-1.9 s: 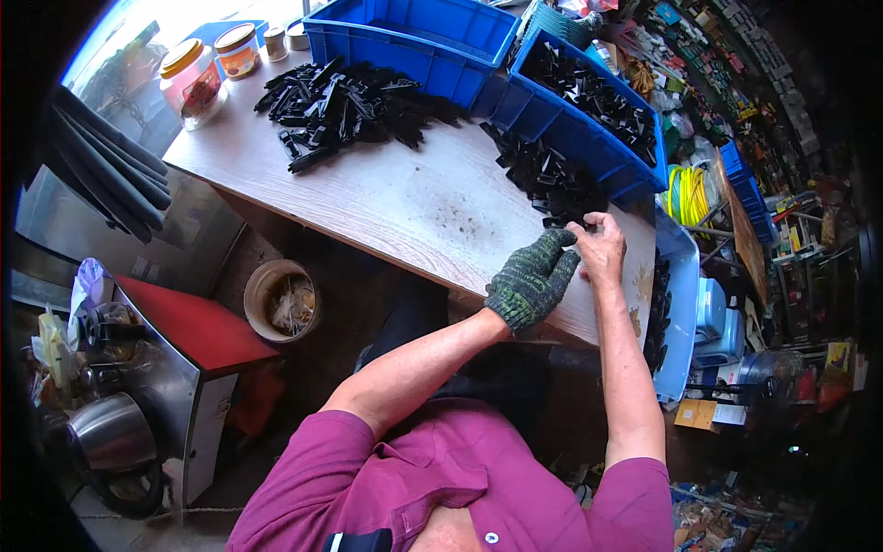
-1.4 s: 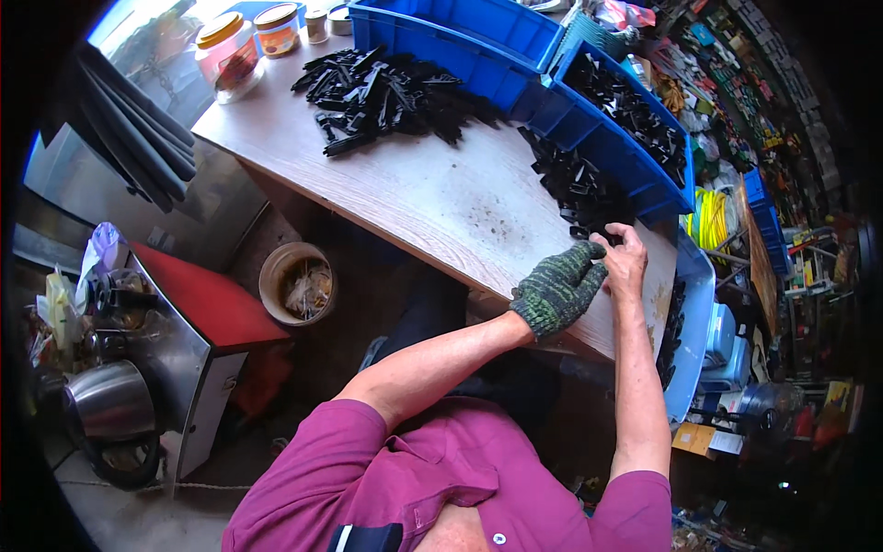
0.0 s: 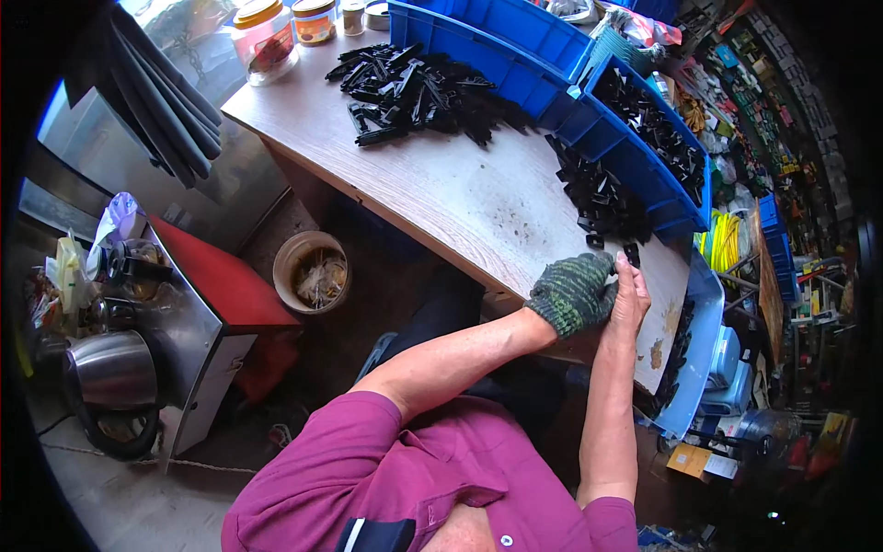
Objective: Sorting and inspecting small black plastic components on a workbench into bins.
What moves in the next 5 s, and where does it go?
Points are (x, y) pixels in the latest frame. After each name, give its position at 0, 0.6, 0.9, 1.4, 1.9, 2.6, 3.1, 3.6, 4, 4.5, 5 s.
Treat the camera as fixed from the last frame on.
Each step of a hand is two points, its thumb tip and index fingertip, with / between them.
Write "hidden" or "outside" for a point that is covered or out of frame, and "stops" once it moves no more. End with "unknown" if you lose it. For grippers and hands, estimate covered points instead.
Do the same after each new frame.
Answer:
small black plastic clip: (611, 277) (602, 273) (597, 271) (588, 267) (595, 265) (594, 266) (594, 266) (593, 272) hidden hidden hidden
long black plastic piece: (382, 135) (382, 135) (382, 135) (393, 132) (406, 154) (467, 193) (519, 230) (587, 272) (635, 283) (676, 293) (654, 251)
left hand: (614, 283)/(609, 265) (597, 286)/(597, 272) (586, 279)/(589, 264) (406, 149)/(387, 125) (403, 160)/(394, 148) (455, 199)/(455, 182) (497, 233)/(499, 220) (570, 271)/(573, 258) (589, 275)/(588, 255) (588, 288)/(589, 266) (591, 294)/(594, 273)
right hand: (622, 256)/(617, 266) (612, 262)/(607, 269) (606, 255)/(600, 270) (603, 253)/(592, 282) (609, 258)/(592, 280) (611, 256)/(594, 287) (612, 258)/(592, 281) (614, 266)/(595, 269) (610, 270)/(600, 288) (687, 290)/(683, 292) (630, 261)/(632, 259)

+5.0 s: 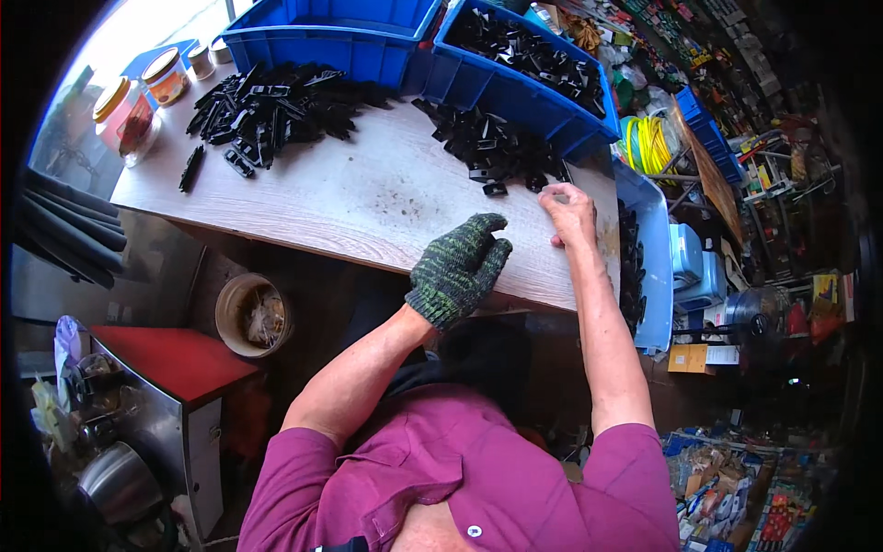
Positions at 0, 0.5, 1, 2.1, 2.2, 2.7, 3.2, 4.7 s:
small black plastic clip: (537, 182) (538, 187) (502, 225) (496, 222) (495, 222) (502, 221) (513, 225) hidden
long black plastic piece: (239, 163) (239, 163) (239, 163) (271, 160) (304, 183) (327, 184) (503, 235) hidden
left hand: (502, 247)/(498, 224) (504, 242)/(500, 220) (503, 221)/(502, 200) (290, 197)/(297, 165) (293, 197)/(301, 165) (323, 201)/(316, 182) (487, 237)/(487, 227) (513, 255)/(513, 234)
right hand: (542, 196)/(544, 193) (538, 197)/(542, 198) (516, 215)/(511, 218) (520, 204)/(510, 227) (519, 203)/(509, 227) (525, 206)/(511, 228) (531, 212)/(510, 224) (570, 184)/(580, 190)

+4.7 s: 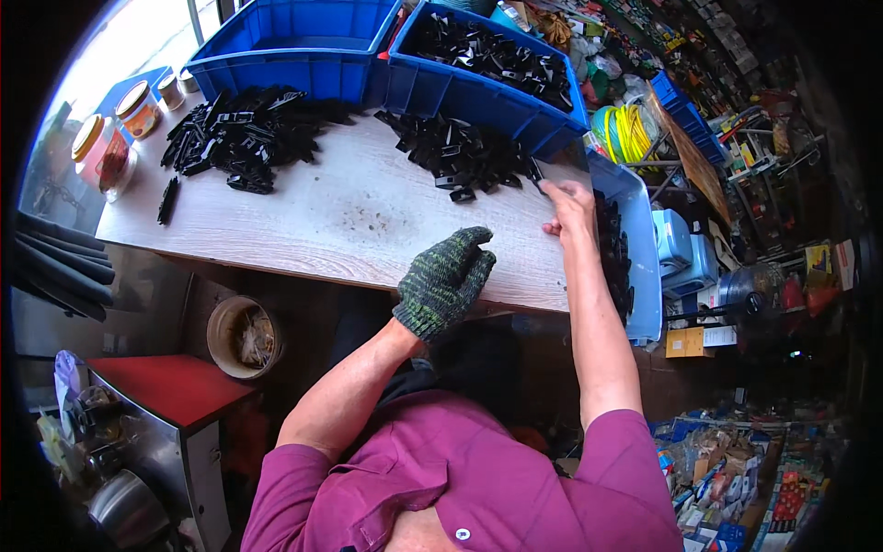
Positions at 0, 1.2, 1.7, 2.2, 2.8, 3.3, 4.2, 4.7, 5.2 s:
small black plastic clip: hidden (513, 181) (490, 220) (485, 222) (478, 224) (479, 227) (483, 226) (486, 225) (492, 227)
long black plastic piece: (250, 184) (250, 184) (250, 184) (250, 184) (242, 185) (235, 186) (254, 204) (265, 214) (480, 241)
left hand: (487, 260)/(486, 238) (497, 263)/(495, 237) (479, 222)/(476, 199) (468, 209)/(463, 196) (291, 169)/(274, 155) (265, 198)/(264, 184) (256, 215)/(239, 212) (267, 225)/(255, 212) (461, 243)/(460, 230)
right hand: (546, 181)/(556, 186) (511, 187)/(522, 180) (488, 222)/(486, 227) (485, 217)/(476, 224) (488, 210)/(485, 231) (490, 211)/(486, 233) (495, 211)/(488, 233) (497, 212)/(488, 233) (508, 215)/(490, 229)

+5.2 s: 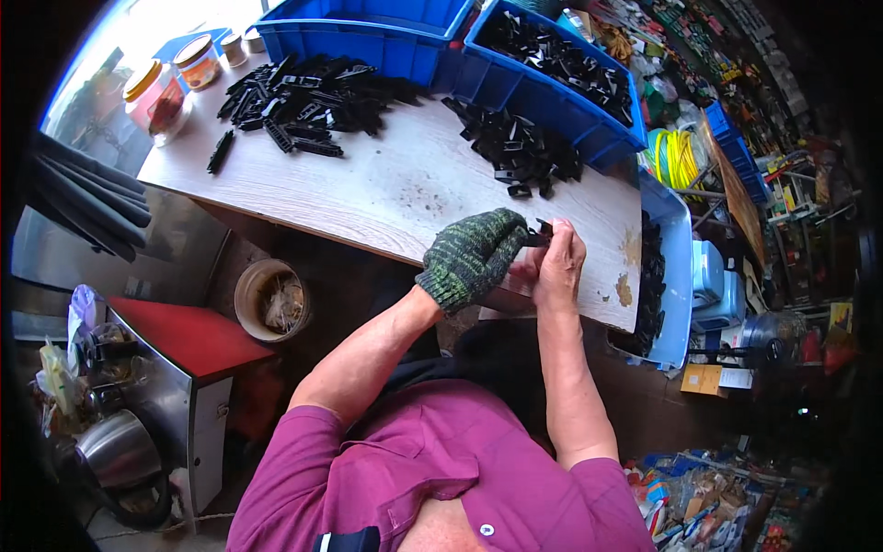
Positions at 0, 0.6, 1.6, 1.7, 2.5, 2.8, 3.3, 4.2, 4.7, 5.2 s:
small black plastic clip: hidden hidden (549, 189) (555, 191) (542, 215) (537, 216) (530, 218) (540, 218) hidden hidden
long black plastic piece: (317, 148) (317, 148) (317, 148) (317, 148) (317, 148) (317, 148) (315, 148) (525, 235) (566, 224) (596, 217)
left hand: (514, 237)/(514, 224) (546, 236)/(540, 213) (532, 256)/(533, 230) (522, 238)/(524, 211) (528, 207)/(527, 191) (522, 201)/(518, 190) (349, 176)/(331, 160) (507, 236)/(507, 223) (532, 224)/(527, 202) (532, 236)/(525, 205)
right hand: (561, 218)/(542, 229) (564, 225)/(555, 241) (550, 187)/(554, 195) (558, 191)/(559, 199) (546, 203)/(541, 214) (538, 202)/(531, 217) (541, 200)/(535, 223) (559, 204)/(538, 217) (551, 214)/(542, 227) (619, 210)/(603, 227)

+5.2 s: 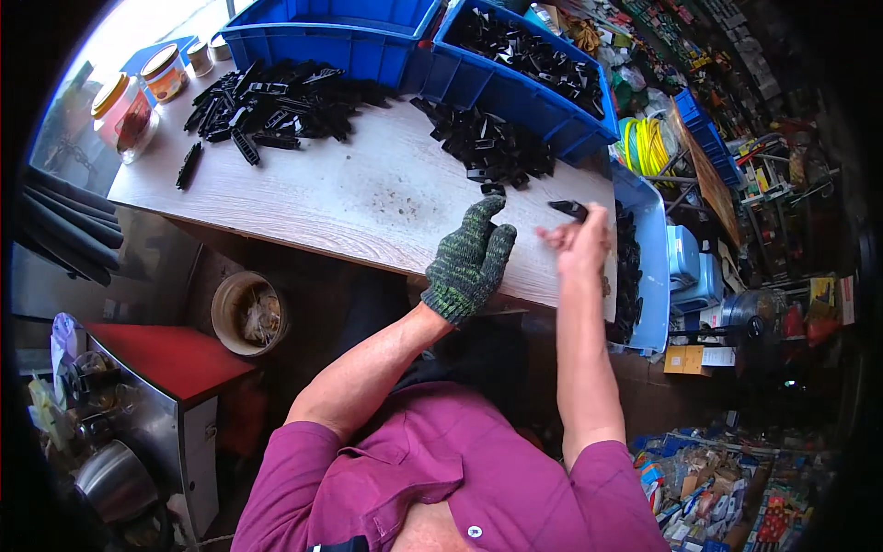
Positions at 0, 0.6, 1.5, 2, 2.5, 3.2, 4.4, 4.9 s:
small black plastic clip: hidden (520, 182) (507, 208) (506, 201) (515, 201) (497, 211) stops
long black plastic piece: (244, 146) (244, 146) (244, 146) (244, 146) (244, 146) (244, 146) (253, 163) (258, 160)
left hand: (505, 234)/(496, 203) (512, 239)/(507, 213) (501, 216)/(496, 209) (498, 214)/(499, 216) (511, 223)/(505, 219) (366, 172)/(345, 144) (242, 178)/(240, 162) (251, 176)/(245, 169)
right hand: (591, 201)/(575, 219) (526, 173)/(527, 187) (509, 194)/(508, 210) (515, 196)/(501, 196) (525, 200)/(504, 201) (510, 198)/(494, 224) stops

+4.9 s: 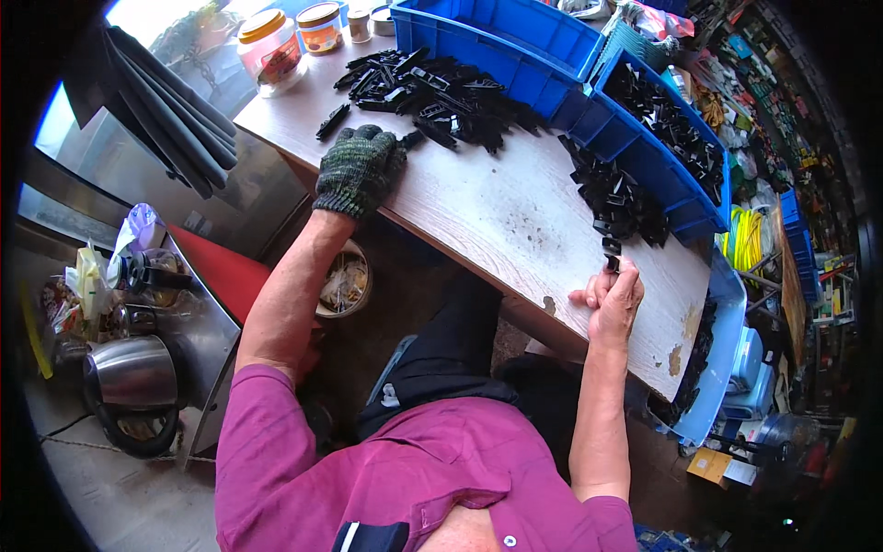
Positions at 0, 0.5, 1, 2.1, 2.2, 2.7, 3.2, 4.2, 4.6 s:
long black plastic piece: (408, 141) (571, 243) (599, 268) hidden hidden hidden hidden hidden hidden
small black plastic clip: (611, 246) (611, 246) (611, 246) (611, 246) (610, 242) (613, 255) (587, 271) (610, 270) (617, 271)
long black plastic piece: (333, 120) (333, 120) (333, 120) (333, 120) (333, 120) (333, 120) (333, 120) (375, 143) (587, 273)
left hand: (396, 153)/(391, 144) (549, 245)/(548, 233) (587, 261)/(590, 251) (600, 278)/(603, 249) (600, 279)/(605, 252) (613, 272)/(607, 250) (576, 266)/(571, 242) (378, 148)/(370, 145) (565, 267)/(567, 253)
right hand: (631, 255)/(608, 282) (635, 259)/(609, 271) (624, 264)/(609, 276) (628, 252)/(636, 246) (612, 248)/(623, 240) (623, 245)/(620, 253) (609, 252)/(597, 269) (629, 259)/(608, 283) (632, 264)/(612, 270)

